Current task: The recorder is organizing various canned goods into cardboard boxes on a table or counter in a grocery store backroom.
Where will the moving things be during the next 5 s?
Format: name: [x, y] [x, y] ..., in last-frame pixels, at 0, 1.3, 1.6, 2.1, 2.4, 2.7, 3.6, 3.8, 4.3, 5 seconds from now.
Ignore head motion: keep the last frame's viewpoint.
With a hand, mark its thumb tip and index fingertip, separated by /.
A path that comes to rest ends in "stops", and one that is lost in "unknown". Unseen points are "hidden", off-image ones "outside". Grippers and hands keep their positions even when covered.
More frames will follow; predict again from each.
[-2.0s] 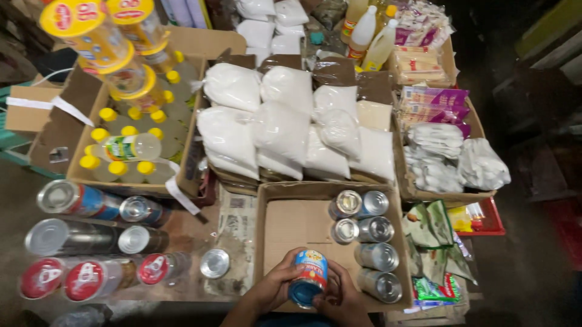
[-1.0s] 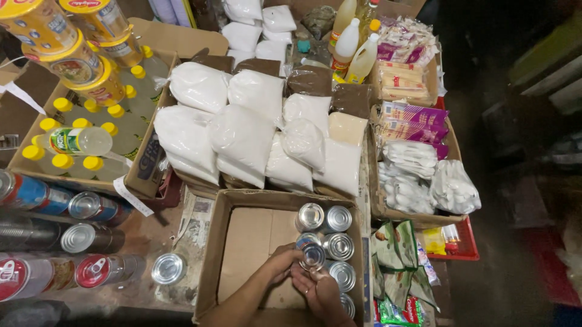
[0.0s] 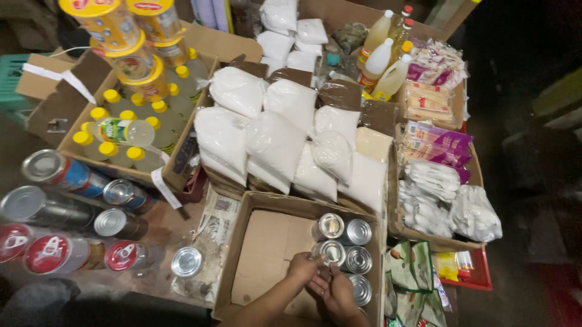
blue and red Alaska milk can: [121, 193] [121, 193] [140, 191] [148, 195] [160, 200] [191, 245] [195, 279] [202, 274] [225, 280] [262, 299]
left hand: [324, 254]/[324, 261] [177, 268]/[176, 258] unknown
right hand: [335, 264]/[321, 262] [147, 198]/[142, 201] [144, 186]/[147, 193] [168, 192]/[162, 194] [183, 201]/[178, 206] [214, 241]/[204, 240] [217, 249]/[208, 247] [236, 256]/[215, 260] [259, 258]/[230, 267] [293, 284]/[276, 279]

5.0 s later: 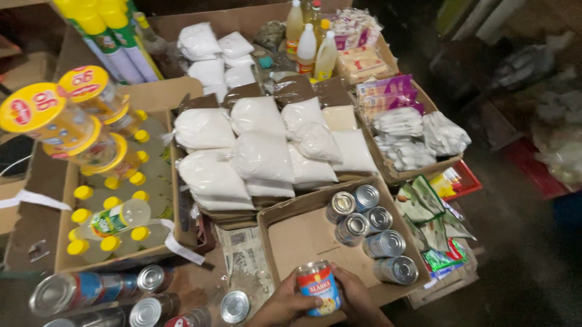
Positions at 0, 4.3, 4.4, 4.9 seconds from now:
blue and red Alaska milk can: [318, 288] hidden hidden [346, 260]
blue and red Alaska milk can: [155, 278] [231, 285] [236, 290] [243, 308]
right hand: [334, 262]/[317, 267] [248, 279]/[239, 272] [256, 285]/[246, 276] [261, 305]/[250, 289]

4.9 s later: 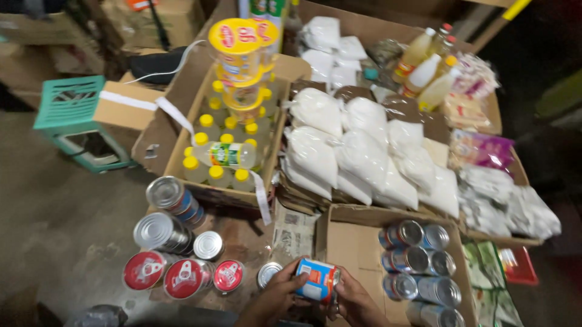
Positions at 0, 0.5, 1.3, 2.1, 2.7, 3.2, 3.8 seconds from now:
blue and red Alaska milk can: [316, 280] [322, 282] [326, 283] [357, 300] [393, 307] [396, 290] [397, 288]
left hand: [307, 276]/[310, 261] [317, 301]/[309, 263] [325, 312]/[318, 258] outside/[362, 289] [382, 307]/[374, 295] [393, 292]/[378, 276] [395, 283]/[384, 272]
right hand: [342, 284]/[325, 266] [334, 277]/[331, 259] [346, 280]/[335, 257] [372, 318]/[374, 284] [393, 315]/[408, 289] [456, 314]/[465, 294] [448, 312]/[455, 294]

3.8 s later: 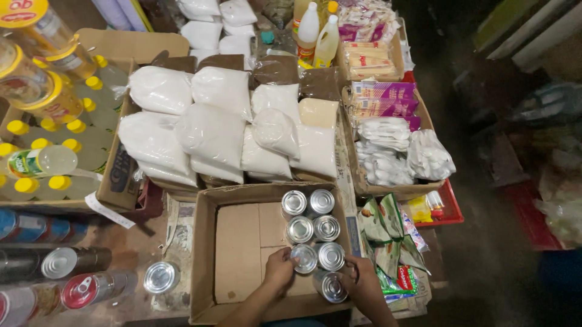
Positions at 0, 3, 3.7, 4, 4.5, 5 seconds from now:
blue and red Alaska milk can: hidden outside [15, 208] [124, 239] [221, 288] [267, 295]
left hand: [298, 256]/[291, 246] [171, 267]/[176, 255] [162, 262]/[165, 248] [96, 259]/[119, 244] [198, 276]/[214, 273] [260, 295]/[265, 287]
right hand: [339, 276]/[346, 256] outside outside [100, 255]/[112, 221] [211, 306]/[234, 265] [252, 310]/[273, 273]

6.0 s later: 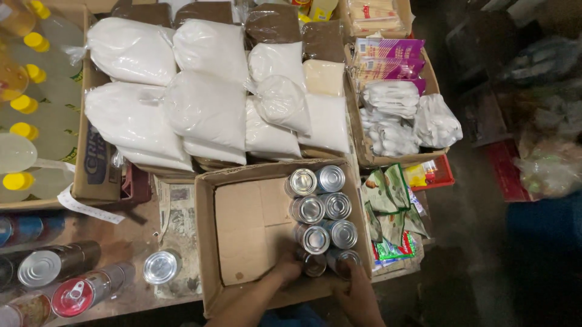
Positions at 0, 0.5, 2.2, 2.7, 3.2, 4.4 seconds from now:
blue and red Alaska milk can: [313, 263] [315, 262] hidden hidden [264, 297] hidden
blue and red Alaska milk can: [7, 228] [7, 228] outside [28, 279] [177, 286] [314, 275]
right hand: [335, 288]/[343, 261] [330, 275]/[345, 253] outside [55, 293]/[55, 278] [193, 316]/[198, 281] [342, 290]/[343, 276]

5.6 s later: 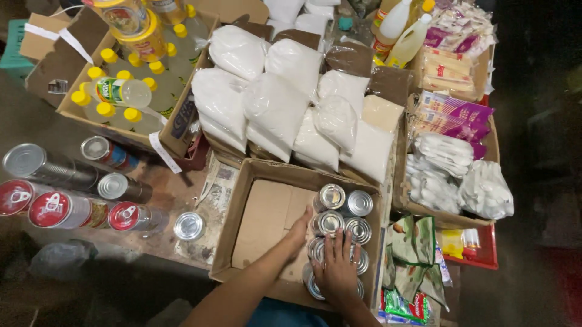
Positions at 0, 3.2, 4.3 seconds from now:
blue and red Alaska milk can: [99, 150] [208, 201] [174, 228]
left hand: [311, 207]/[323, 213] [169, 219]/[189, 207] [166, 199]/[187, 213]
right hand: [315, 259]/[331, 232] [227, 212]/[238, 194] [169, 235]/[188, 195]

